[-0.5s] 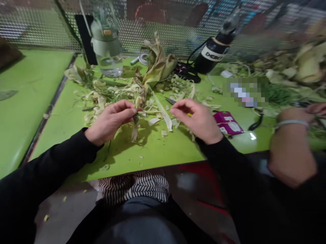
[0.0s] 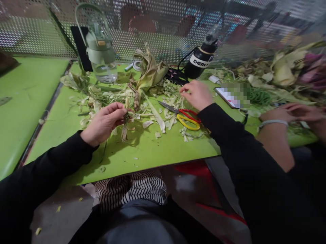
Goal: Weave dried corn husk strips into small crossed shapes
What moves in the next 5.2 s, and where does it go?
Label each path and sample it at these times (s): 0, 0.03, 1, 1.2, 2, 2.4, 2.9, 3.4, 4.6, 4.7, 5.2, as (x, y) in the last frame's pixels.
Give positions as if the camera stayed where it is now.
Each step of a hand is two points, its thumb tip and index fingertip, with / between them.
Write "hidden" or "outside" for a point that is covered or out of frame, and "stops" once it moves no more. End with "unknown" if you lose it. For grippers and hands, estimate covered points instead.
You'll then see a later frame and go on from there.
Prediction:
corn husk bundle on a green stem: (126, 117) (125, 117) (117, 108) (114, 105) (94, 90) (97, 91) (110, 101) (106, 98) (129, 117) (130, 118) (125, 113)
left hand: (127, 110)/(123, 111) (127, 109)/(122, 110) (120, 101)/(114, 102) (115, 96)/(110, 98) (89, 74)/(88, 78) (93, 76)/(92, 80) (110, 90)/(103, 92) (105, 90)/(101, 89) (129, 112)/(127, 111) (130, 114)/(130, 114) (125, 108)/(123, 108)
right hand: (182, 93)/(179, 94) (180, 93)/(176, 94) (181, 75)/(180, 76) (179, 71)/(178, 75) (140, 96)/(142, 98) (143, 90)/(138, 88) (132, 88)/(136, 90) (136, 92)/(142, 90) (137, 106)/(135, 108) (136, 109)/(135, 113) (142, 103)/(145, 106)

